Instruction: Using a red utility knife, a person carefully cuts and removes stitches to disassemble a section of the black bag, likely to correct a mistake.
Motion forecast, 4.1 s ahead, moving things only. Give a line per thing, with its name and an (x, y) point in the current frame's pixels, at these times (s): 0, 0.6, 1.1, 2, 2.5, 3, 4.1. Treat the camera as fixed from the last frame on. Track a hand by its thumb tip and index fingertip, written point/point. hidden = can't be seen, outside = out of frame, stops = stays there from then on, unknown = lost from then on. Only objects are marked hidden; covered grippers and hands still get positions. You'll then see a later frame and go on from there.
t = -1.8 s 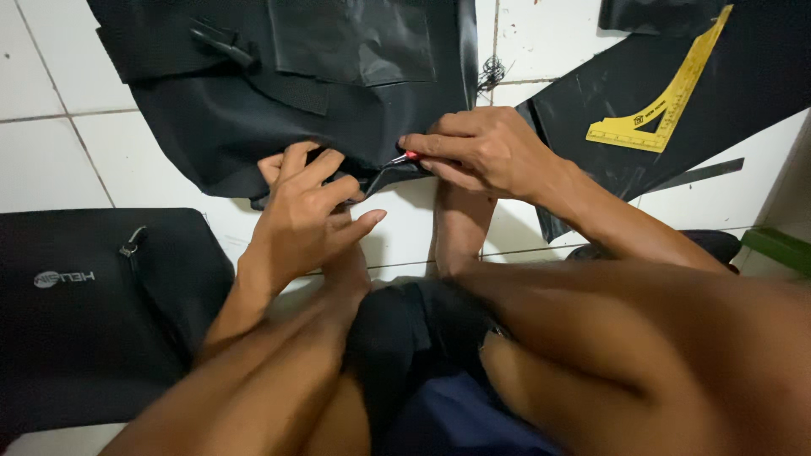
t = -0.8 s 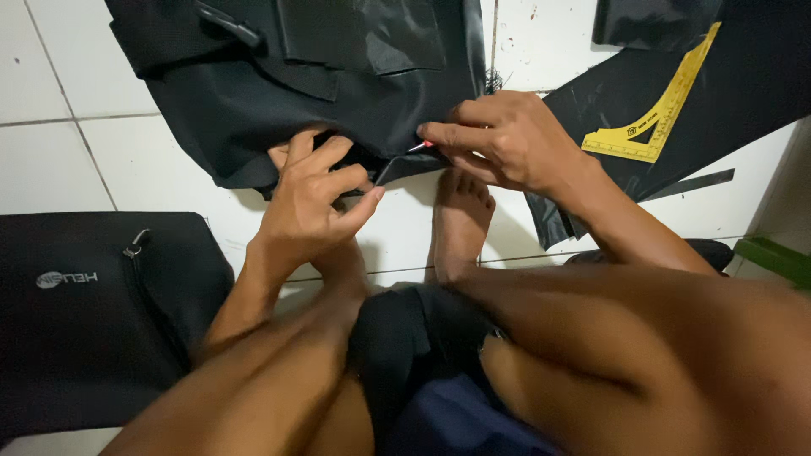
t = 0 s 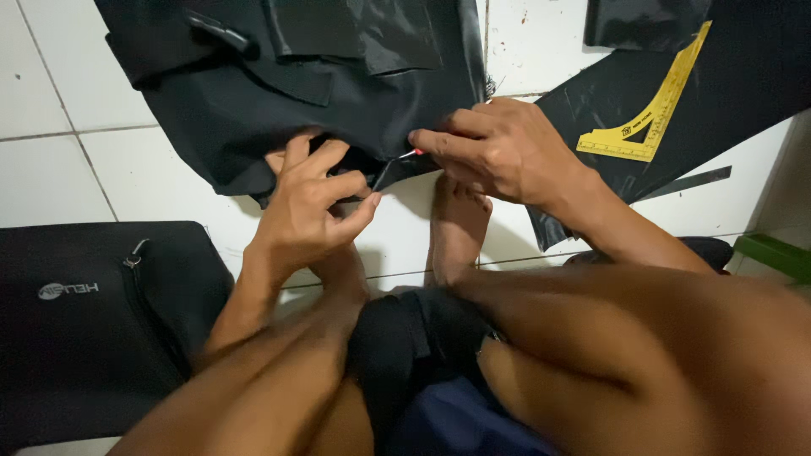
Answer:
black fabric bag: (307, 70) (316, 79) (317, 80) (307, 84) stops
red utility knife: (426, 151) (483, 104) (467, 125) (438, 145) (445, 134) (432, 144) (414, 146)
left hand: (372, 202)/(360, 208) (385, 186)/(367, 191) (386, 171)/(379, 177) (386, 178)/(372, 182) (374, 158)/(373, 157) (372, 164)/(390, 149) (372, 182)/(391, 141)
right hand: (443, 155)/(413, 142) (475, 118)/(464, 104) (462, 138)/(445, 117) (447, 150)/(429, 137) (444, 149)/(434, 138) (436, 154)/(418, 140) (422, 151)/(404, 136)

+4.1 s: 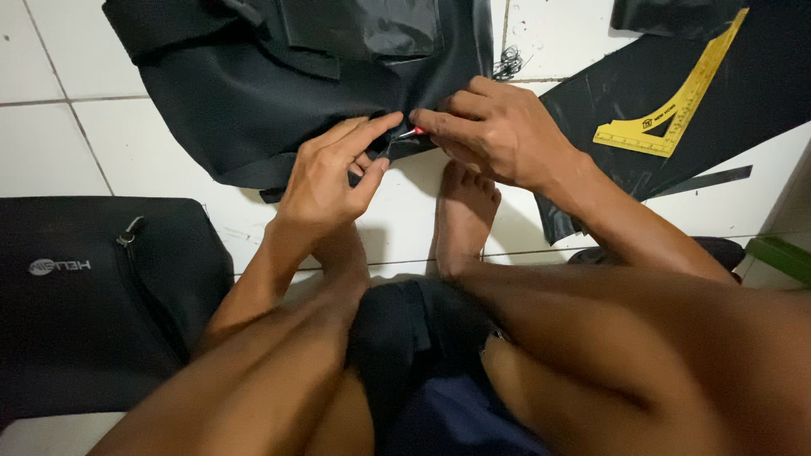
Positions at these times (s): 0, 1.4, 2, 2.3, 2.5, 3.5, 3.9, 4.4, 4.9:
red utility knife: (426, 130) (432, 130) (435, 130) (434, 132) (433, 133) (480, 90) (470, 110) (449, 127) (462, 122)
left hand: (380, 168)/(402, 124) (382, 178)/(401, 110) (379, 184)/(398, 105) (381, 184)/(400, 102) (382, 183)/(401, 102) (401, 164)/(412, 133) (408, 154)/(422, 123) (406, 162)/(417, 103) (404, 159)/(416, 100)
right hand: (434, 137)/(416, 120) (445, 136)/(423, 122) (447, 136)/(427, 119) (446, 138)/(426, 124) (444, 138)/(425, 124) (481, 101)/(467, 82) (469, 121)/(455, 100) (456, 128)/(438, 116) (450, 122)/(438, 121)

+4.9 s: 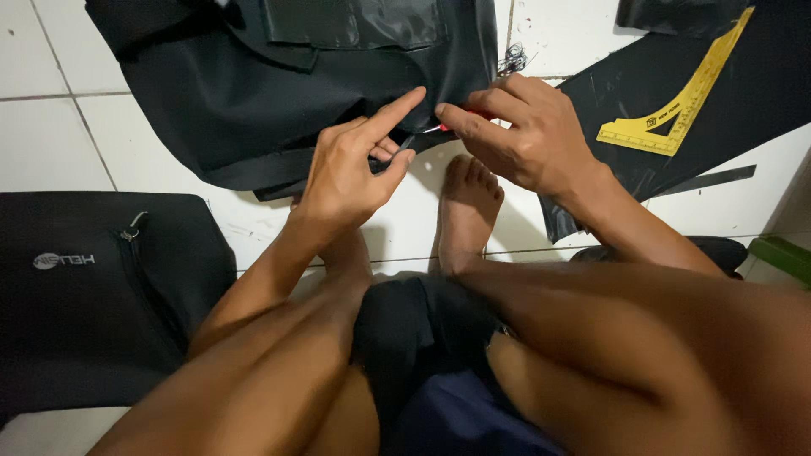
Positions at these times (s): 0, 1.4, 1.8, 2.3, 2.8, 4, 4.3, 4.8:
black fabric bag: (304, 63) (302, 60) (301, 59) (297, 56) (244, 33) (254, 54) stops
red utility knife: (466, 119) (544, 47) (547, 35) (544, 38) (538, 66) (474, 71) (500, 61) (490, 64)
left hand: (407, 156)/(420, 96) (409, 164)/(414, 91) (406, 164)/(416, 87) (401, 165)/(407, 82) (347, 134)/(289, 26) (374, 156)/(357, 58) (375, 167)/(355, 55) (377, 166)/(358, 55)
right hand: (453, 119)/(442, 118) (531, 57)/(526, 33) (539, 49)/(535, 29) (537, 54)/(536, 32) (488, 71)/(501, 49) (439, 95)/(398, 91) (455, 65)/(420, 78) (467, 76)/(414, 86)

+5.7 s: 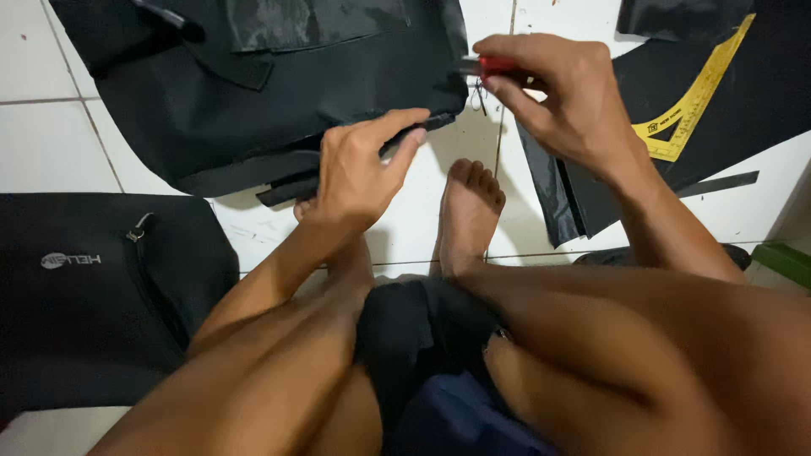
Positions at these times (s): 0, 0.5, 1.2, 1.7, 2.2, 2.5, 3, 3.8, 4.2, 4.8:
red utility knife: (504, 67) (478, 92) (489, 85) (493, 83) (489, 82) (489, 85) (482, 72) (496, 84) (490, 114) (467, 137)
left hand: (419, 137)/(426, 118) (406, 133)/(415, 77) (408, 140)/(412, 76) (405, 146)/(401, 65) (402, 150)/(403, 63) (403, 148)/(402, 64) (404, 154)/(395, 60) (406, 159)/(397, 58) (408, 157)/(397, 62) (404, 125)/(399, 50)
right hand: (489, 83)/(482, 57) (467, 101)/(448, 92) (470, 88)/(436, 94) (469, 81)/(439, 95) (458, 84)/(432, 93) (462, 88)/(433, 92) (478, 76)/(469, 65) (474, 89)/(439, 92) (443, 131)/(450, 107) (432, 138)/(442, 103)

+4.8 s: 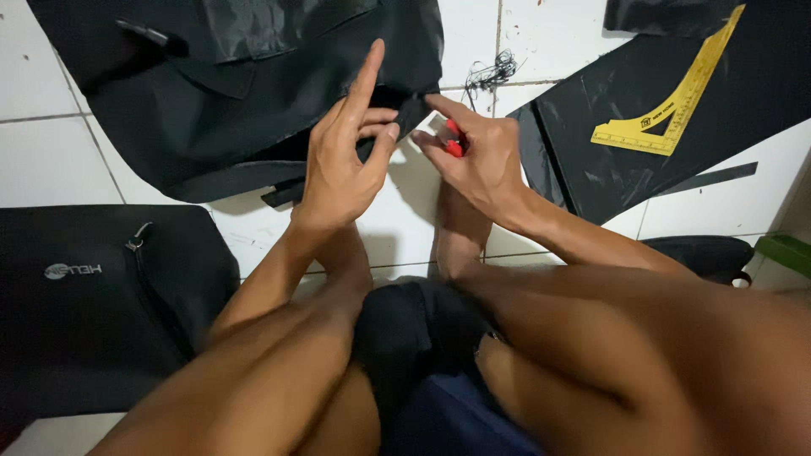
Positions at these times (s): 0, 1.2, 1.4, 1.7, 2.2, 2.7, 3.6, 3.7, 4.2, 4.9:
black fabric bag: (241, 70) (240, 56) (214, 45) (228, 43) (228, 45) (227, 38) (270, 20) (260, 24) (61, 123) outside
red utility knife: (454, 139) (475, 127) (476, 125) (480, 124) (477, 130) (461, 72) outside outside hidden hidden
left hand: (390, 130)/(378, 57) (384, 96)/outside (317, 59)/outside (307, 52)/outside (291, 94)/(279, 11) (313, 105)/(284, 29) (359, 150)/(294, 109) (343, 153)/(282, 113) (243, 243)/(68, 179) unknown
right hand: (419, 141)/(427, 107) (435, 141)/(444, 146) (452, 140)/(452, 137) (444, 142)/(452, 116) (450, 151)/(443, 109) (421, 66)/(414, 30) outside (398, 18)/outside unknown

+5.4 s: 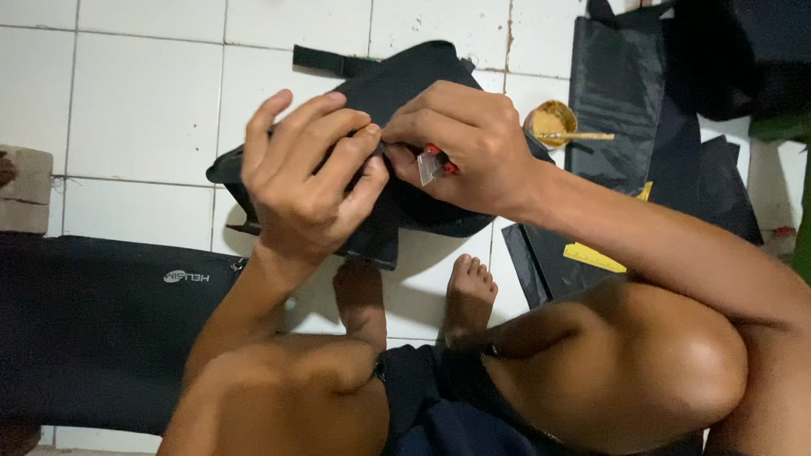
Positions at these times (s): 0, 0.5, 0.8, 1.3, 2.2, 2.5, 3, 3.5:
black fabric bag: (387, 146) (373, 160) (374, 175) (360, 167) (378, 159) (391, 155) (401, 151) (402, 144)
red utility knife: (437, 162) (482, 188) (527, 159) (510, 224) (524, 200) (515, 158) (511, 165) (523, 150)
left hand: (368, 142)/(376, 142) (263, 241)/(262, 250) (304, 296)/(309, 287) (268, 250)/(264, 211) (423, 82)/(414, 69) (435, 87)/(430, 75) (498, 70)/(489, 63) (462, 82)/(480, 22)
right hand: (390, 146)/(385, 145) (460, 190)/(458, 199) (512, 169)/(514, 149) (475, 214)/(488, 214) (501, 171)/(514, 185) (487, 166)/(488, 153) (482, 171)/(493, 163) (493, 148)/(504, 151)

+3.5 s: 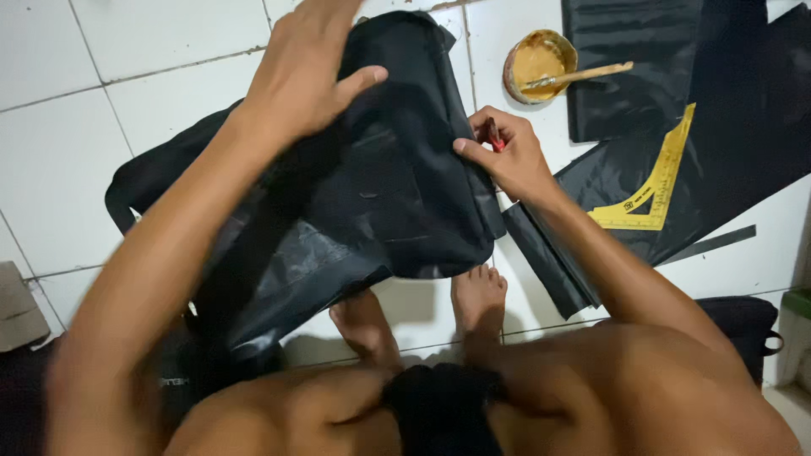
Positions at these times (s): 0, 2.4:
black fabric bag: (332, 190) (447, 158)
red utility knife: (497, 141) outside
left hand: (385, 77)/outside (270, 180)/(272, 161)
right hand: (456, 147)/(472, 147) outside

